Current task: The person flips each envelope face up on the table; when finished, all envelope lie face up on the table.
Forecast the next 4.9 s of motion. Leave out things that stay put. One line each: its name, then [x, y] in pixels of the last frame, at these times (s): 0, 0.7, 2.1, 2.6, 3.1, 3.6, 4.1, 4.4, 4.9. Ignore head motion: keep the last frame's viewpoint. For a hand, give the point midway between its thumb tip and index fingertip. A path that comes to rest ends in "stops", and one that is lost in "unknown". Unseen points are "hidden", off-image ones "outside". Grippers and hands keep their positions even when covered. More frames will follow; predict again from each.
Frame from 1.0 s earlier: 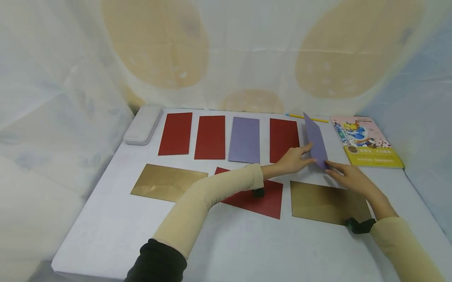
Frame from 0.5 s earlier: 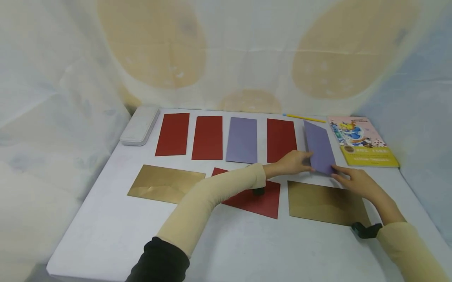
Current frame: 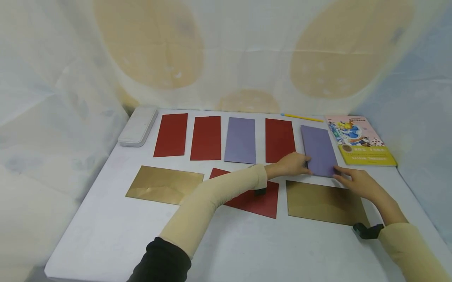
left hand: [312, 167] [312, 173] [290, 157] [276, 154] [275, 156] [278, 156] [283, 156] [285, 148] [277, 141]
right hand: [334, 172] [332, 176] [307, 160] [295, 156] [290, 154] [297, 148] [292, 142] [287, 138] [280, 142]

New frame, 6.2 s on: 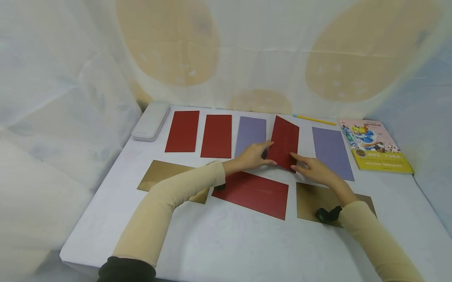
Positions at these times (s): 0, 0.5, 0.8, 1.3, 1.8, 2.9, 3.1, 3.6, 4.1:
left hand: [276, 153] [278, 158] [279, 159] [283, 162] [282, 165] [261, 158] [254, 155] [247, 154] [247, 153]
right hand: [292, 160] [298, 161] [300, 160] [301, 163] [301, 166] [274, 156] [268, 156] [262, 154] [264, 150]

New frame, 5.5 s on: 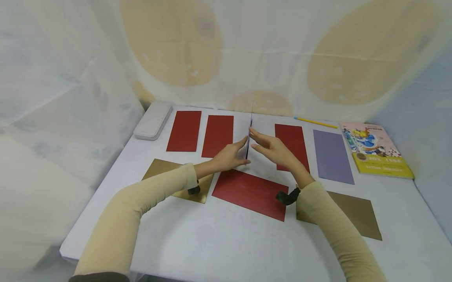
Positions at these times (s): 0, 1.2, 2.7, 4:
purple envelope: [249, 137] [243, 136] [256, 144] [257, 142]
left hand: [250, 148] [238, 144] [247, 155] [235, 152]
right hand: [251, 137] [251, 159] [267, 161] [256, 159]

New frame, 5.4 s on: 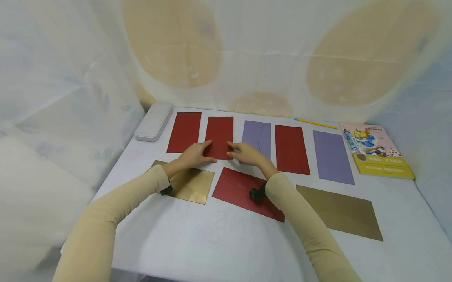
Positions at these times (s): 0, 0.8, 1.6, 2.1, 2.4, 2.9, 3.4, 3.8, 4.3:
left hand: [215, 151] [222, 149] [214, 140] [209, 142] [209, 143] [208, 145] [208, 149] [209, 150] [211, 151]
right hand: [228, 148] [225, 137] [218, 142] [219, 155] [220, 156] [222, 156] [226, 157] [228, 157] [230, 157]

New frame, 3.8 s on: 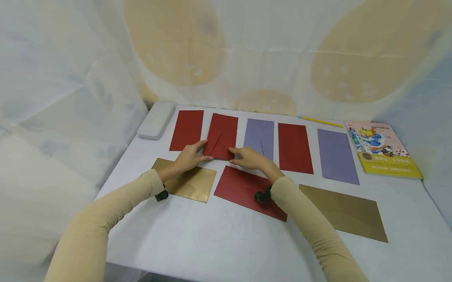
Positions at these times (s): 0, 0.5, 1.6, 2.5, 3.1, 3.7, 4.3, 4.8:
red envelope: [187, 130] [187, 130] [187, 130] [187, 130] [187, 130] [188, 130] [193, 123] [191, 125]
left hand: [211, 149] [214, 149] [217, 155] [193, 151] [185, 143] [188, 144] [189, 138] [187, 138]
right hand: [230, 155] [232, 156] [231, 157] [208, 148] [197, 141] [195, 137] [189, 129] [184, 134]

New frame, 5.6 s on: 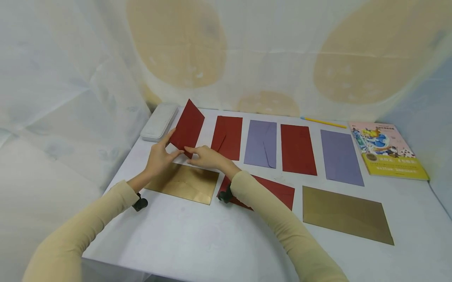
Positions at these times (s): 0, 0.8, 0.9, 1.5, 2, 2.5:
left hand: [180, 140] [177, 141] [177, 142] [178, 147] [184, 151] [186, 150]
right hand: [187, 155] [192, 158] [193, 158] stops

